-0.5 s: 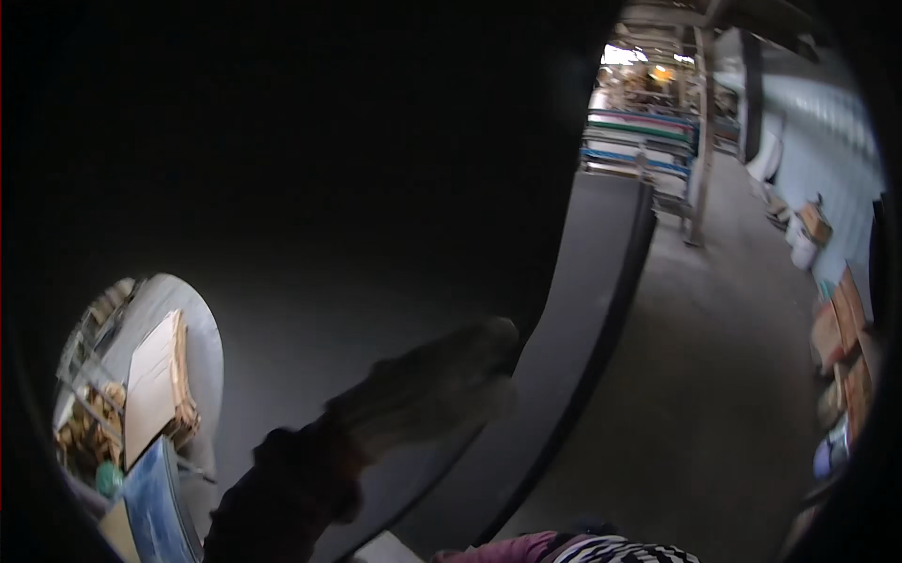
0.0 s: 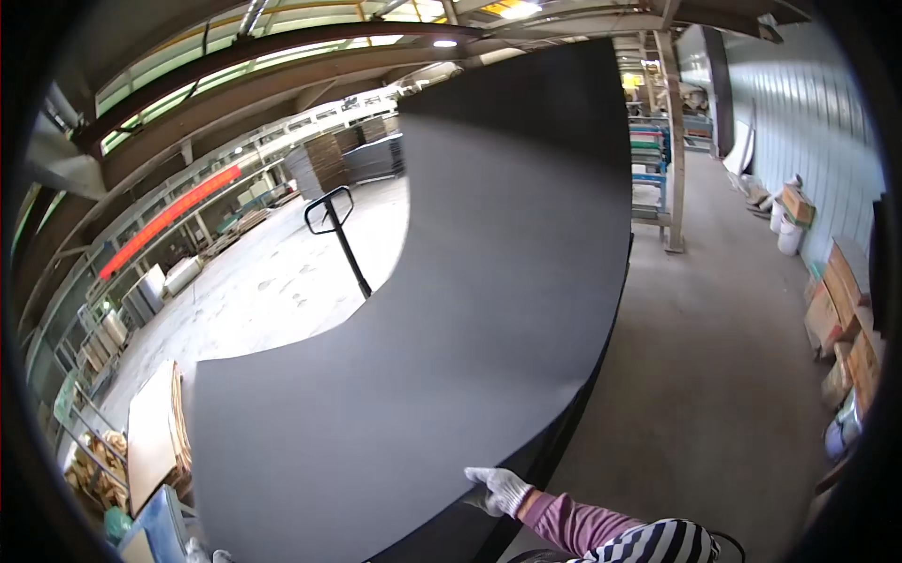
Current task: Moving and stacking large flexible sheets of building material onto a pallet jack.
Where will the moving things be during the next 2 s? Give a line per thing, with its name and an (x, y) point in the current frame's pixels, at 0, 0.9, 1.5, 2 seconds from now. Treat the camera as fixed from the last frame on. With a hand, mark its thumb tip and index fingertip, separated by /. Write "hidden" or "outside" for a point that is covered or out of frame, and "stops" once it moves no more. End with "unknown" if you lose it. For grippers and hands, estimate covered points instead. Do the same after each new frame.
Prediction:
large dark gray flexible sheet: (451, 331) (388, 411) (360, 452) (360, 452)
left hand: (217, 552)/(206, 550) outside unknown
right hand: (465, 465)/(457, 475) (519, 476)/(520, 476) outside outside

